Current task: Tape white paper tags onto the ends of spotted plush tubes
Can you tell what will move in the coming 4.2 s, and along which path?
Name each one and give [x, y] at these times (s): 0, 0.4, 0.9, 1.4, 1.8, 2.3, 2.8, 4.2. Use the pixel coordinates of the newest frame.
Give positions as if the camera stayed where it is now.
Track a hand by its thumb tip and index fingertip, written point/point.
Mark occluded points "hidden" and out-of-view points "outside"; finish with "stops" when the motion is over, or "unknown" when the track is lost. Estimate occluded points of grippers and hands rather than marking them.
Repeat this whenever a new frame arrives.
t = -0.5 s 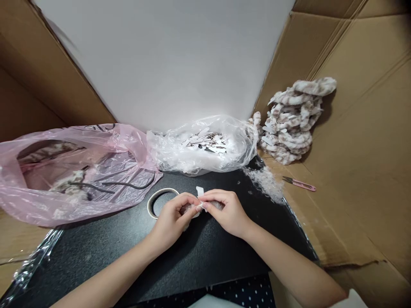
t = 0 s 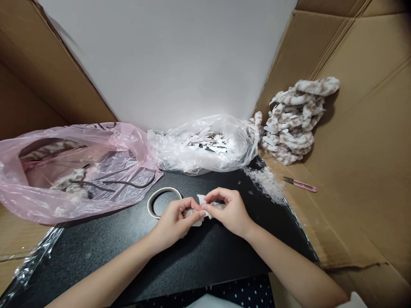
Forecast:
spotted plush tube: [203, 213] [201, 213] [190, 230] [194, 229] [201, 221] [218, 214] [209, 208] [197, 217]
white paper tag: [202, 204] [199, 206] [196, 221] [198, 217] [197, 216] [206, 208] [203, 202] [201, 207]
left hand: [207, 210]/[200, 217] [206, 212]/[194, 212] [204, 213]/[199, 211] [201, 214]/[198, 211] [199, 212]/[194, 211] [200, 219]/[209, 221] [200, 213]/[202, 216] [203, 207]/[197, 213]
right hand: [203, 206]/[204, 202] [203, 211]/[206, 204] [206, 213]/[206, 218] [206, 214]/[205, 220] [208, 209]/[206, 195] [207, 200]/[205, 208] [204, 223]/[199, 207] [202, 212]/[200, 206]

